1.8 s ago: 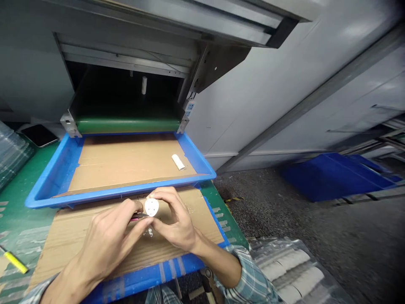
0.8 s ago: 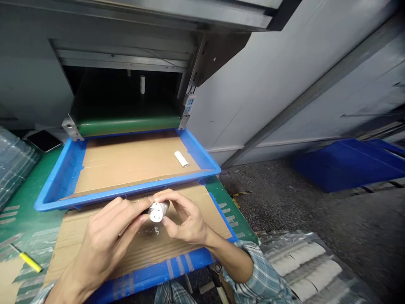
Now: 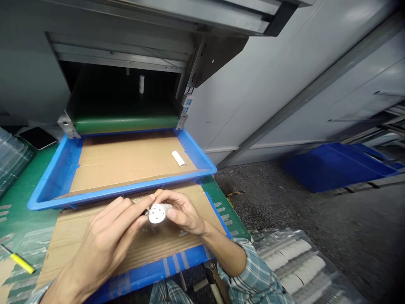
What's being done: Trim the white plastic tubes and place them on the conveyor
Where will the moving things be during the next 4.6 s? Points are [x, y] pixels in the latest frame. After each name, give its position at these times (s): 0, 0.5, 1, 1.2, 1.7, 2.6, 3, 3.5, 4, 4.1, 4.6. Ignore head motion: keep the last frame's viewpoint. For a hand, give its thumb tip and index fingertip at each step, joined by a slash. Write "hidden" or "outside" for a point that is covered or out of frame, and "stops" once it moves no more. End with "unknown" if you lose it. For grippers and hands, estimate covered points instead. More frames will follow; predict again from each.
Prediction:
white plastic tube: [159, 213] [159, 212] [162, 217] [162, 217] [162, 217] [161, 221] [161, 225] [153, 215] [152, 216] [153, 215] [157, 208]
pink-handled trimming knife: [138, 215] [140, 215] hidden hidden hidden [130, 233] [112, 213] [132, 216] [114, 221] [114, 221] [132, 224]
left hand: [140, 217]/[154, 195] [141, 218]/[152, 201] [143, 221]/[155, 207] [143, 222]/[155, 209] [142, 223]/[157, 206] [153, 231]/[164, 224] [131, 204]/[132, 194] [152, 225]/[135, 219] [155, 224]/[134, 220] [153, 222]/[134, 221] [153, 223]/[141, 221]
right hand: [167, 215]/[154, 208] [167, 207]/[154, 204] [166, 199]/[157, 208] [165, 199]/[155, 208] [164, 199]/[156, 208] [163, 209]/[152, 207] [163, 231]/[143, 211] [144, 224]/[142, 206] [146, 222]/[141, 206] [146, 220]/[140, 205] [148, 219]/[149, 203]

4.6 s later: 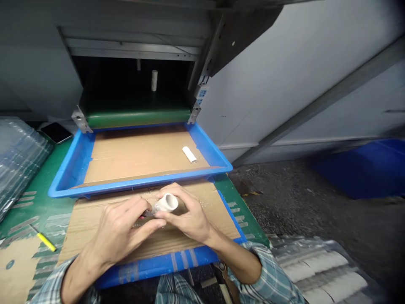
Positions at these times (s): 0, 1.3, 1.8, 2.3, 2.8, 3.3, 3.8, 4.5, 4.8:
white plastic tube: [154, 80] hidden [154, 80] [130, 106] [156, 186] [155, 191] [154, 193] [164, 202] [166, 204]
pink-handled trimming knife: [140, 217] hidden hidden [46, 255] [112, 197] [114, 205] [114, 208] [123, 224] [125, 228]

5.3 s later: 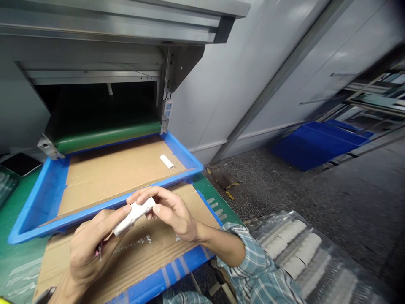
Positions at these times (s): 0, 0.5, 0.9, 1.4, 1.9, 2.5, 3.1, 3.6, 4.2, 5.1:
white plastic tube: [134, 216] [134, 216] [135, 216] [132, 215] [133, 216] [131, 214] [136, 207] [134, 211] [133, 213] [128, 212]
pink-handled trimming knife: [98, 251] [98, 248] [99, 248] [94, 243] [95, 246] [92, 240] [90, 232] [87, 237] [92, 233] [95, 239]
left hand: [123, 225]/[128, 209] [120, 223]/[127, 208] [121, 225]/[128, 210] [122, 225]/[126, 208] [117, 223]/[127, 209] [121, 225]/[125, 207] [125, 221]/[119, 201] [127, 222]/[122, 203] [126, 223]/[123, 206] [120, 218]/[121, 207]
right hand: [152, 207]/[138, 207] [152, 208]/[140, 207] [151, 207]/[142, 209] [151, 208]/[137, 205] [151, 210]/[139, 208] [148, 212]/[135, 204] [145, 213]/[136, 198] [144, 216]/[132, 203] [144, 218]/[132, 202] [135, 224]/[132, 195]

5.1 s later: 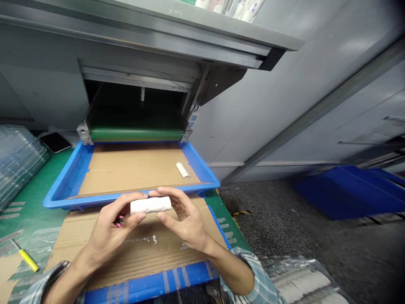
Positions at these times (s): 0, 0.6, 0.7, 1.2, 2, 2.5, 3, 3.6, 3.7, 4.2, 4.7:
white plastic tube: [151, 205] [151, 204] [149, 204] [154, 206] [149, 212] [147, 211] [146, 212] [146, 214] [146, 214] [147, 213] [149, 213]
pink-handled trimming knife: [119, 221] [120, 220] [119, 218] [133, 206] [113, 221] [114, 219] [113, 219] [112, 220] [112, 221] [112, 221] [115, 223]
left hand: [141, 210]/[144, 199] [139, 208]/[141, 195] [140, 208]/[141, 197] [133, 207]/[135, 217] [148, 217]/[134, 221] [145, 214]/[136, 218] [148, 218]/[134, 219] [148, 219]/[133, 221] [149, 220]/[133, 222] [147, 218]/[133, 223] [146, 218]/[134, 226]
right hand: [158, 218]/[157, 191] [158, 216]/[160, 187] [155, 215]/[157, 192] [157, 212]/[148, 198] [152, 215]/[141, 201] [155, 217]/[139, 199] [153, 216]/[142, 202] [154, 218]/[141, 204] [153, 218]/[141, 204] [153, 217]/[146, 204] [153, 214]/[148, 205]

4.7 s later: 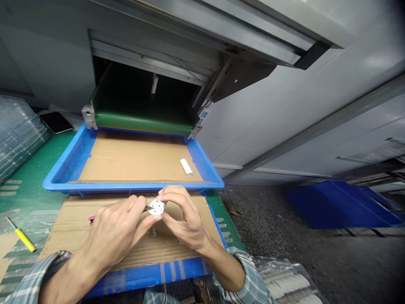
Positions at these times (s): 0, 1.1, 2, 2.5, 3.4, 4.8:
pink-handled trimming knife: [120, 214] [127, 218] [107, 218] [94, 219] [94, 217] hidden
left hand: [155, 212]/[139, 218] [159, 217]/[147, 221] [143, 209]/[158, 192] [143, 209]/[157, 195] stops
right hand: [160, 208]/[158, 199] [164, 210]/[167, 206] [164, 209]/[163, 193] [164, 207]/[160, 194] stops

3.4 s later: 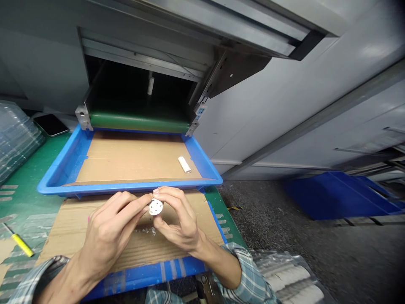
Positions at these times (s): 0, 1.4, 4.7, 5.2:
white plastic tube: [151, 85] [151, 85] [127, 127] [197, 227]
pink-handled trimming knife: [89, 220] hidden [115, 240] [122, 215]
left hand: [140, 208]/[153, 197] [141, 209]/[152, 195] [123, 220]/[128, 218] [156, 208]/[147, 188]
right hand: [159, 209]/[154, 196] [160, 205]/[155, 196] [129, 139]/[124, 123] [167, 221]/[163, 192]

